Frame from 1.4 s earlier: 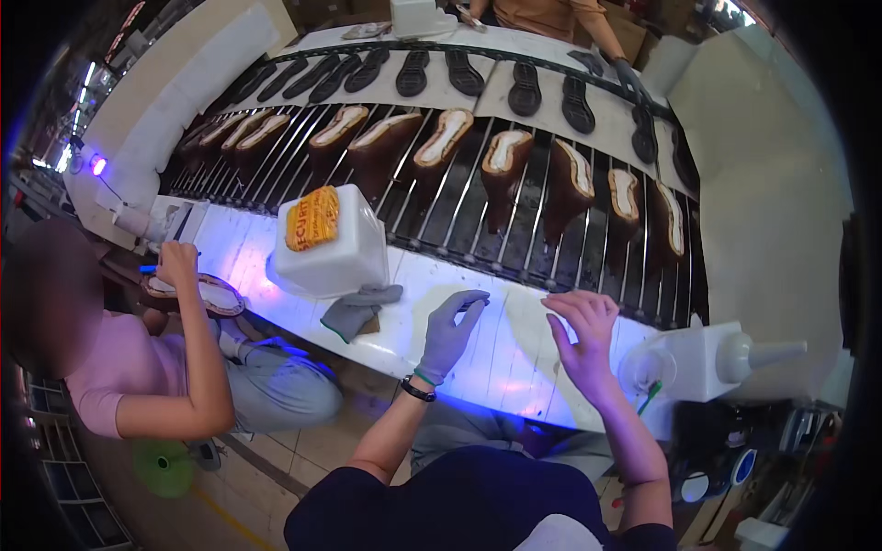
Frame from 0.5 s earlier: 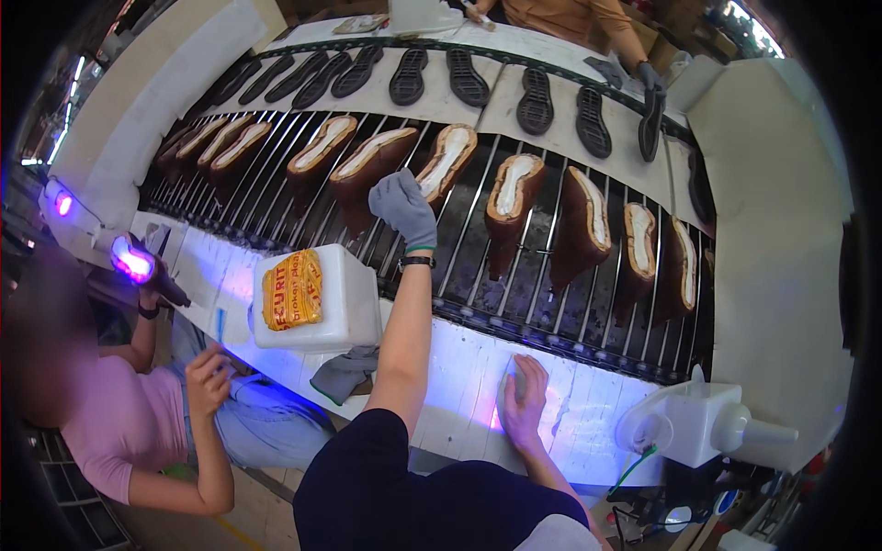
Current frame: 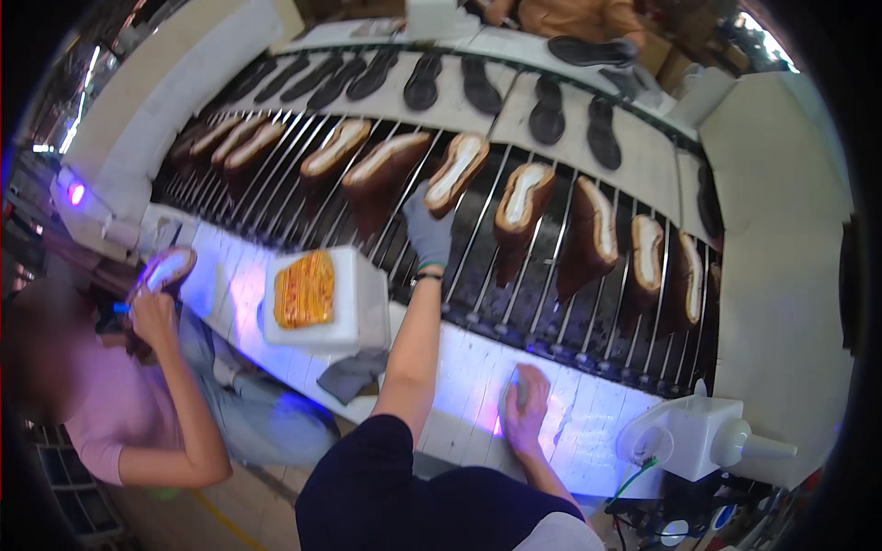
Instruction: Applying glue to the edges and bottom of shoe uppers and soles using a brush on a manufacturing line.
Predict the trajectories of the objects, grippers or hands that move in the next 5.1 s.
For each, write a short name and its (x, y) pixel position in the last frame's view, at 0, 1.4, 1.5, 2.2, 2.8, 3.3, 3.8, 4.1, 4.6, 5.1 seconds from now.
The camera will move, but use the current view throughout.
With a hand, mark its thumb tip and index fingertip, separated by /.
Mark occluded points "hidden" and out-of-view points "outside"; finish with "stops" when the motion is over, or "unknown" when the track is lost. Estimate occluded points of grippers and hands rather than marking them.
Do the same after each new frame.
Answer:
brown leather boot upper: (453, 176) (535, 442) (544, 442) (549, 431) (504, 452) (521, 487) (538, 495) (556, 497) (564, 500) (564, 499)
green toothbrush: (631, 481) (631, 481) (631, 481) (631, 481) (654, 464) (644, 454) (649, 455) (651, 455) (595, 497) (599, 487)
left hand: (452, 209)/(426, 185) (529, 457)/(524, 437) (528, 459)/(529, 443) (584, 421)/(571, 402) (528, 463)/(521, 436) (526, 496)/(519, 481) (543, 500)/(536, 490) (566, 495)/(558, 490) stops
right hand: (515, 390)/(522, 370) (576, 424)/(582, 424) (606, 414)/(611, 414) (644, 473)/(654, 471) (648, 476)/(658, 467) (646, 470)/(650, 464) (645, 473)/(648, 464) (647, 470)/(647, 454) (599, 505)/(604, 498) (606, 497)/(610, 492)

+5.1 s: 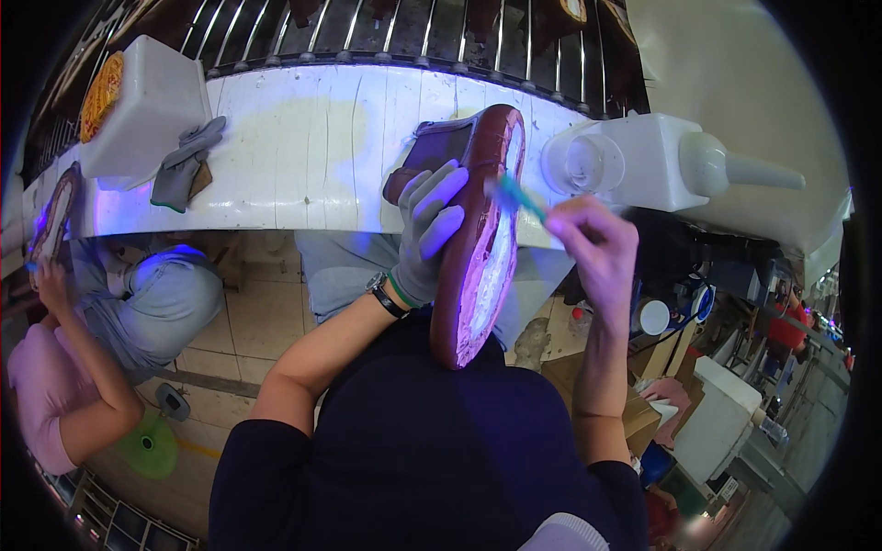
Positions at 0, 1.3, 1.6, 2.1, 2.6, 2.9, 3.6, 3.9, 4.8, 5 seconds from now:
brown leather boot upper: (475, 231) (467, 236) (466, 231) (459, 226) (472, 221) (483, 223) (496, 180) (486, 145) (409, 192) (412, 193)
green toothbrush: (525, 201) (521, 225) (534, 197) (528, 223) (526, 260) (541, 301) (599, 221) (564, 160) (589, 179) (594, 200)
left hand: (489, 234)/(458, 210) (492, 226)/(448, 202) (489, 223)/(453, 173) (493, 222)/(465, 174) (502, 239)/(500, 164) (493, 301)/(514, 164) (475, 267)/(520, 167) (461, 223)/(495, 140) (386, 155)/(438, 162) (364, 140)/(431, 151)
right hand: (546, 224)/(549, 218) (544, 238)/(545, 233) (553, 221)/(558, 206) (546, 240)/(543, 239) (545, 270)/(553, 253) (568, 280)/(576, 258) (625, 210)/(633, 186) (583, 167)/(592, 152) (594, 199)/(596, 198) (596, 203)/(583, 201)

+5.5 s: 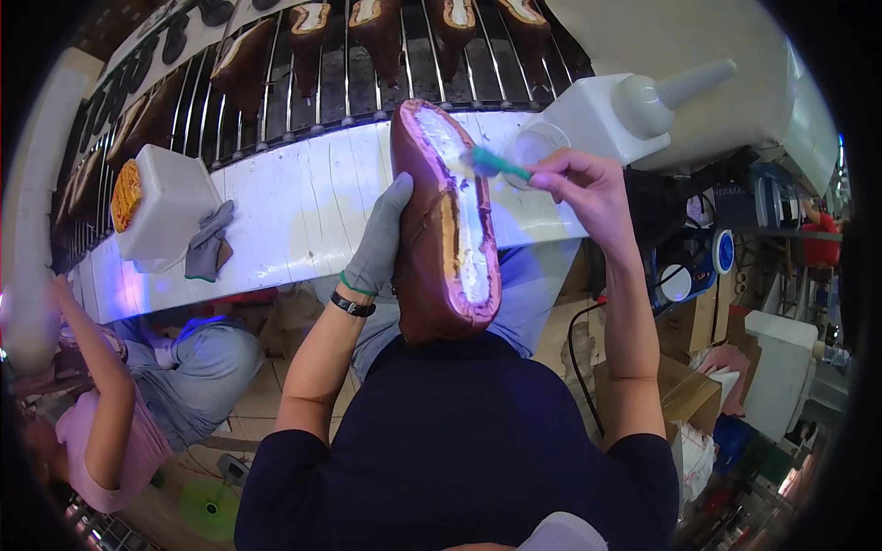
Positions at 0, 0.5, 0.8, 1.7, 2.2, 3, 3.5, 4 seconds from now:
brown leather boot upper: (444, 227) (454, 219) (454, 211) (452, 225) (438, 215) (439, 208) (449, 246) (454, 281)
green toothbrush: (506, 168) (482, 145) (480, 76) (470, 77) (503, 258) (499, 240) (507, 268) (484, 253)
left hand: (402, 177)/(436, 178) (437, 188)/(443, 167) (460, 210)/(438, 168) (445, 189)/(445, 158) (415, 172)/(425, 158) (405, 147)/(424, 143) (439, 172)/(469, 180) (527, 275)/(511, 255)
right hand: (535, 183)/(532, 179) (513, 155)/(512, 146) (512, 98)/(512, 96) (512, 94)/(513, 91) (535, 245)/(534, 234) (537, 235)/(540, 222) (535, 255)/(528, 237) (506, 237)/(491, 218)

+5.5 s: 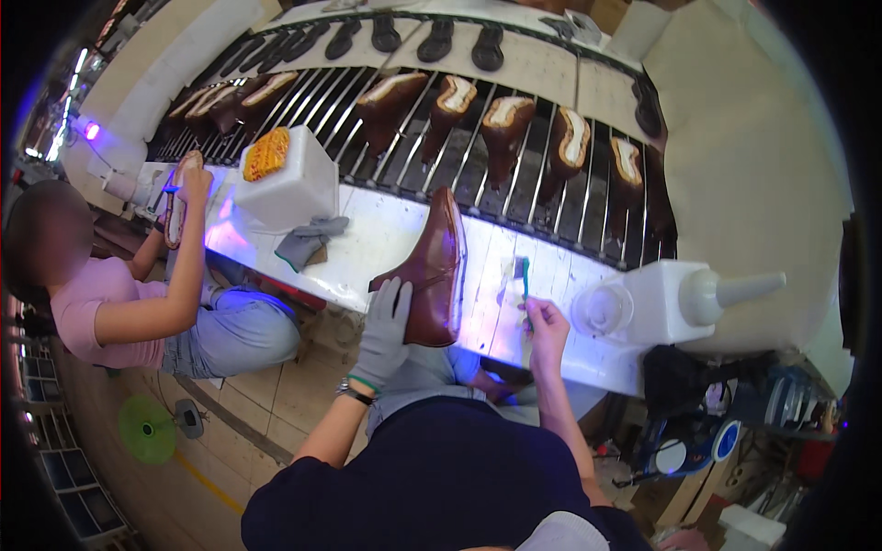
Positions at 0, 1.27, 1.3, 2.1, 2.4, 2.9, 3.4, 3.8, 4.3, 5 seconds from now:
brown leather boot upper: (431, 273) (348, 67) (346, 75) (332, 90) stops
brown leather boot upper: (448, 110) (448, 110) (448, 110) (448, 110) (423, 100) (433, 267) (431, 269) (397, 246) (454, 336) (486, 358)
green toothbrush: (524, 285) (505, 275) (505, 275) (508, 276) (506, 270) (576, 297) (611, 321) (611, 320) (612, 320) (524, 326)
left hand: (408, 332)/(407, 286) (345, 75)/(328, 68) (343, 83)/(326, 77) (446, 130)/(413, 101) (419, 107)/(409, 107) (415, 330)/(434, 295) (455, 247)/(450, 246) (432, 286)/(416, 251) (480, 347)/(476, 311) (488, 349)/(472, 314)
right hand: (529, 302)/(525, 303) (512, 289)/(515, 283) (512, 289)/(515, 283) (514, 290)/(518, 282) (513, 285)/(518, 279) (570, 320)/(579, 314) (611, 339)/(616, 343) (612, 338)/(613, 339) (611, 324)/(608, 316) (531, 346)/(534, 343)

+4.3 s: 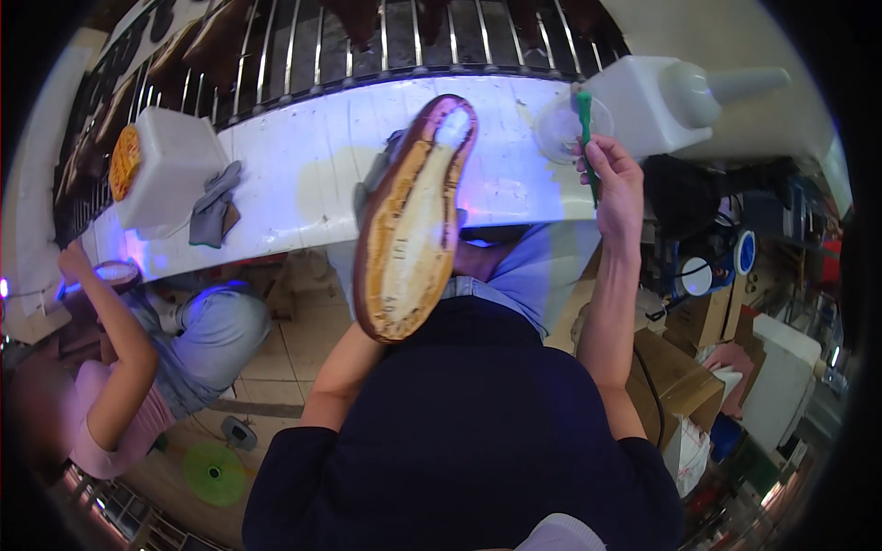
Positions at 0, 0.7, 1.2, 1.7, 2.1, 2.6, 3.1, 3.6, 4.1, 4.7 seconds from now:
brown leather boot upper: (411, 220) (440, 226) (445, 226) (449, 218) (436, 223) (425, 141) (394, 102) (403, 184) (459, 180) (479, 173)
green toothbrush: (586, 138) (480, 177) (490, 118) (468, 243) (459, 275) (454, 138) (586, 117) (575, 136) (574, 108) (544, 120)
left hand: (439, 222)/(416, 184) (451, 221)/(411, 189) (451, 209)/(418, 190) (459, 209)/(431, 163) (472, 251)/(456, 176) (425, 218)/(452, 135) (365, 106)/(380, 92) (376, 166)/(407, 146) (411, 116)/(450, 119) (443, 108)/(464, 88)
right hand: (587, 143)/(579, 134) (499, 198)/(502, 193) (508, 135)/(514, 141) (490, 256)/(491, 239) (485, 278)/(485, 251) (505, 132)/(503, 105) (606, 138)/(614, 131) (589, 156)/(593, 165) (594, 136)/(586, 126) (582, 140)/(589, 132)

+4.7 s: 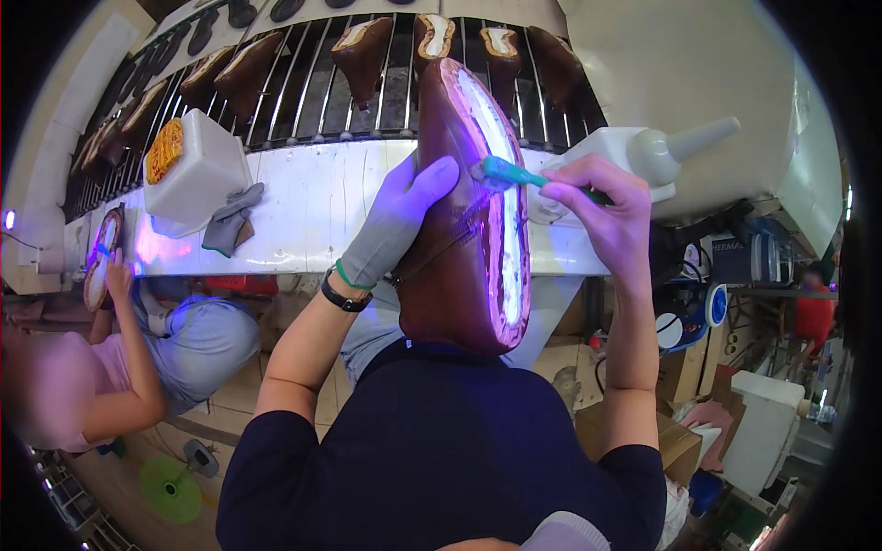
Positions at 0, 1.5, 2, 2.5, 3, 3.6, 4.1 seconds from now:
brown leather boot upper: (469, 214) (450, 217) (447, 250) (441, 292) (434, 301) (349, 230) (330, 215)
green toothbrush: (521, 176) (498, 182) (510, 276) (480, 269) (483, 269) (433, 140) (463, 185)
left hand: (448, 161)/(464, 150) (425, 158)/(441, 160) (434, 171)/(457, 182) (502, 271)/(500, 236) (485, 324)/(511, 309) (340, 184)/(330, 177) (319, 284)/(307, 232)
right hand: (549, 192)/(555, 185) (530, 197)/(534, 192) (531, 272)/(533, 254) (502, 266)/(491, 241) (495, 257)/(488, 239) (457, 155)/(457, 147) (471, 194)/(466, 202)

